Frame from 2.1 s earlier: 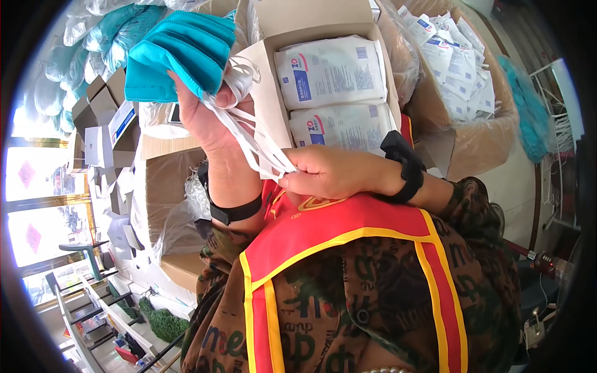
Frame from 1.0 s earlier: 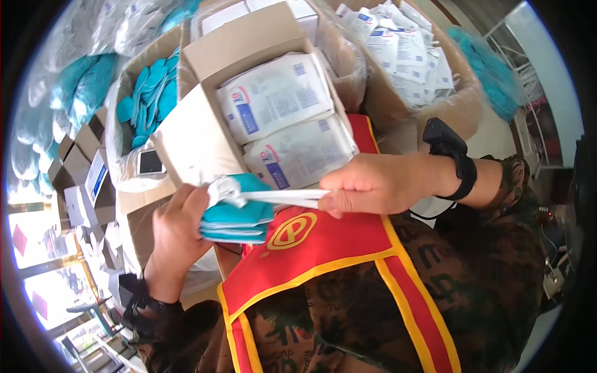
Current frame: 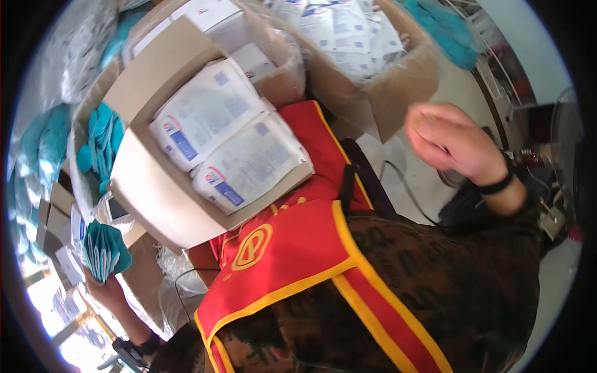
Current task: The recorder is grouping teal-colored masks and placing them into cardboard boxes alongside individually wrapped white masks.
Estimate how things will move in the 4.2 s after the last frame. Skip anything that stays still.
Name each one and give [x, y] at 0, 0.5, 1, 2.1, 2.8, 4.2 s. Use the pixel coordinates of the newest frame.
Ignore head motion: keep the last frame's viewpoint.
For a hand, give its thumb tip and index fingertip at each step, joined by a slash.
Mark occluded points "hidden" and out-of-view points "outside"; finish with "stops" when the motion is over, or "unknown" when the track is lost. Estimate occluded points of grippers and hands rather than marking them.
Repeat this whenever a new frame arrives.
stack of teal masks: [105, 250] [161, 216] [175, 213] [206, 194] [218, 119] [220, 218]
bundle of white ear straps: hidden hidden hidden hidden [219, 190] [224, 237]
left hand: [105, 259]/[89, 251] [151, 226]/[132, 213] [166, 223]/[149, 210] [224, 201]/[180, 161] [174, 214]/[133, 184] [237, 228]/[214, 200]
right hand: [419, 122]/[422, 144] [421, 132]/[412, 137] [413, 124]/[409, 125] [225, 196]/[184, 171] [208, 82]/[197, 83] [226, 236]/[221, 229]

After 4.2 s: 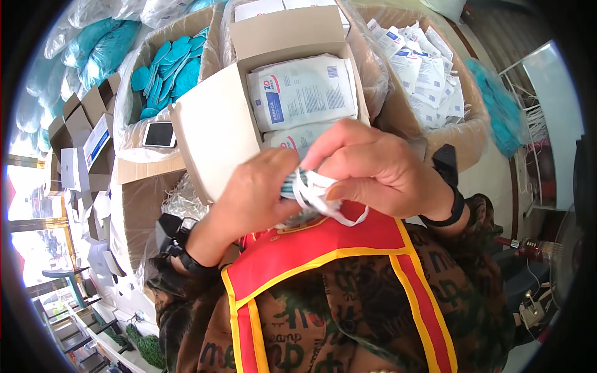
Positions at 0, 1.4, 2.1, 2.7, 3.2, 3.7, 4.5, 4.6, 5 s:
stack of teal masks: [291, 185] hidden [182, 181] [273, 108] [255, 167] [242, 216] [310, 114] [313, 112] [286, 116]
bundle of white ear straps: [322, 194] [300, 228] [485, 232] [292, 164] [296, 216] [455, 273] [353, 93] [354, 91] [326, 173]
left hand: [301, 201]/[295, 166] [305, 217]/[306, 186] [190, 235]/[182, 224] [249, 154]/[251, 137] [302, 210]/[296, 183] [218, 248]/[212, 236] [258, 142]/[247, 109] [261, 141]/[264, 108] [263, 136]/[277, 126]
right hand: [324, 194]/[323, 186] [314, 238]/[332, 222] [484, 285]/[475, 263] [287, 174]/[271, 161] [299, 251]/[310, 228] [477, 302]/[466, 278] [336, 113]/[318, 90] [339, 112]/[318, 89] [337, 124]/[308, 159]

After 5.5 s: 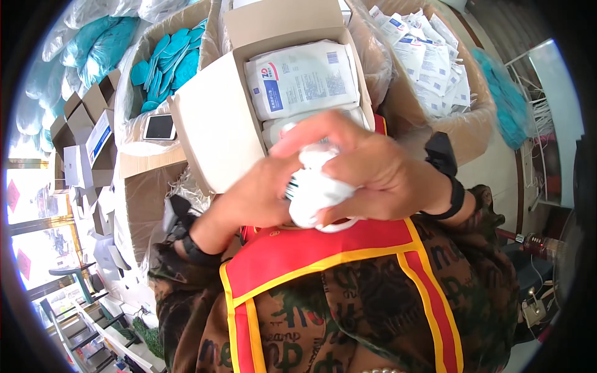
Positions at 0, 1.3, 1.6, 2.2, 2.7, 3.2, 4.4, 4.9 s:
stack of teal masks: [293, 186] [283, 155] [272, 188] [211, 152] [274, 94] [310, 210] hidden hidden
bundle of white ear straps: [317, 189] [338, 180] [320, 235] [401, 171] [283, 160] [356, 252] [292, 124] [117, 198]
left hand: [308, 210]/[316, 164] [268, 175]/[268, 153] [284, 208]/[291, 178] [185, 188]/[175, 175] [241, 131]/[244, 115] [275, 232]/[282, 217] [296, 145]/[265, 90] [128, 199]/[107, 185]
right hand: [321, 230]/[311, 206] [334, 215]/[330, 194] [327, 270]/[336, 249] [394, 192]/[389, 183] [287, 178]/[276, 159] [362, 287]/[370, 253] [307, 119]/[287, 119] [301, 142]/[293, 131]

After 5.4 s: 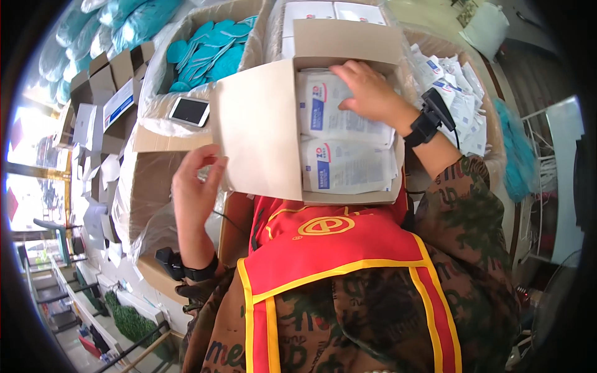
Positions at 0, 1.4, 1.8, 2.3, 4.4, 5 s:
white printed mask packet: [343, 105] [371, 154] [369, 191] [362, 192] [409, 186] [404, 202]
white printed mask packet: hidden hidden [360, 141] [360, 141] [350, 154] [334, 178]
teal folded mask: hidden hidden hidden hidden [302, 198] [287, 216]
left hand: [220, 161]/[213, 148] [315, 136]/[314, 147] [295, 127]/[289, 121] [327, 181]/[335, 167] [320, 130]/[314, 140] [312, 171]/[322, 154]
right hand: [344, 101]/[335, 72] [337, 175]/[346, 174] [369, 178]/[374, 172] [347, 168]/[355, 163] [352, 186]/[351, 184] [377, 176]/[386, 174]

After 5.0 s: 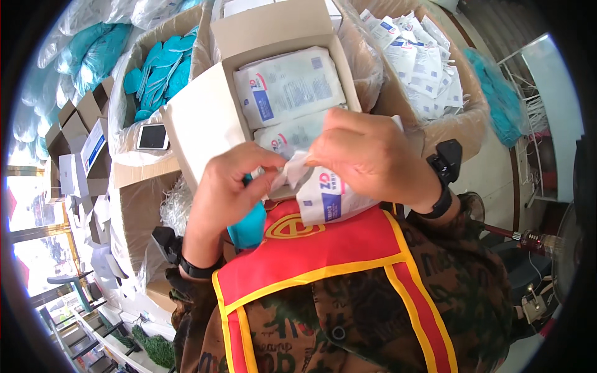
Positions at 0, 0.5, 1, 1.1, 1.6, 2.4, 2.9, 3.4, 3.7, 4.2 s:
white printed mask packet: [338, 193] [373, 180] [457, 72] [455, 81] [428, 91] stops
white printed mask packet: [294, 170] [311, 159] [439, 37] [407, 52] stops
white printed mask packet: [289, 138] [289, 138] [289, 138] [289, 138] [297, 152] [303, 155] [297, 164] [314, 180] [312, 179] [333, 148]
teal folded mask: [247, 224] [251, 220] [191, 227] [188, 230] [187, 216] [258, 214] [241, 181] [251, 232] [256, 228] [168, 245]
teal folded mask: hidden [271, 151] [198, 136] [197, 139] [184, 208] [260, 212] [243, 179] [253, 230] [258, 226] [168, 239]
teal folded mask: hidden hidden hidden hidden hidden hidden [299, 170] [279, 171] [271, 172] [148, 168]
left hand: [262, 172]/[266, 152] [258, 162]/[253, 154] [161, 153]/[149, 140] [151, 157]/[148, 148] [110, 166]/[139, 187] [269, 146]/[272, 148] [230, 116]/[229, 130] [273, 187]/[278, 168] [267, 179]/[268, 167] [119, 188]/[112, 189]
right hand: [323, 162]/[330, 157] [351, 144]/[357, 142] [467, 43]/[468, 42] [460, 43]/[465, 39] [299, 140]/[299, 129] [287, 154]/[288, 147] [323, 193]/[331, 192] [310, 158]/[316, 154] [304, 170]/[310, 165] [313, 121]/[328, 115]

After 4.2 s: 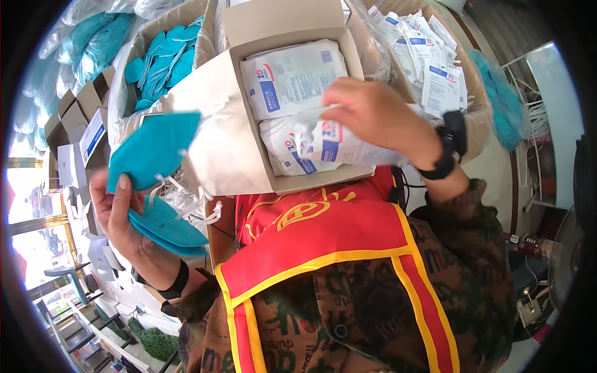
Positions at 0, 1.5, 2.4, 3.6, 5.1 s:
white printed mask packet: [350, 140] [319, 212] [356, 179] [341, 169] [356, 191]
white printed mask packet: [285, 149] [297, 169] [289, 162] [295, 157] [305, 192]
white printed mask packet: hidden [300, 133] hidden [279, 145] [286, 147]
teal folded mask: [170, 230] [254, 180] [258, 212] [237, 195] [236, 203]
left hand: [122, 169]/[114, 169] [249, 102]/[253, 115] [270, 167]/[274, 153] [220, 136]/[216, 147] [256, 160]/[249, 137]
right hand: [329, 112]/[343, 108] [323, 200]/[324, 200] [339, 143]/[341, 138] [307, 136]/[311, 124] [337, 162]/[343, 158]

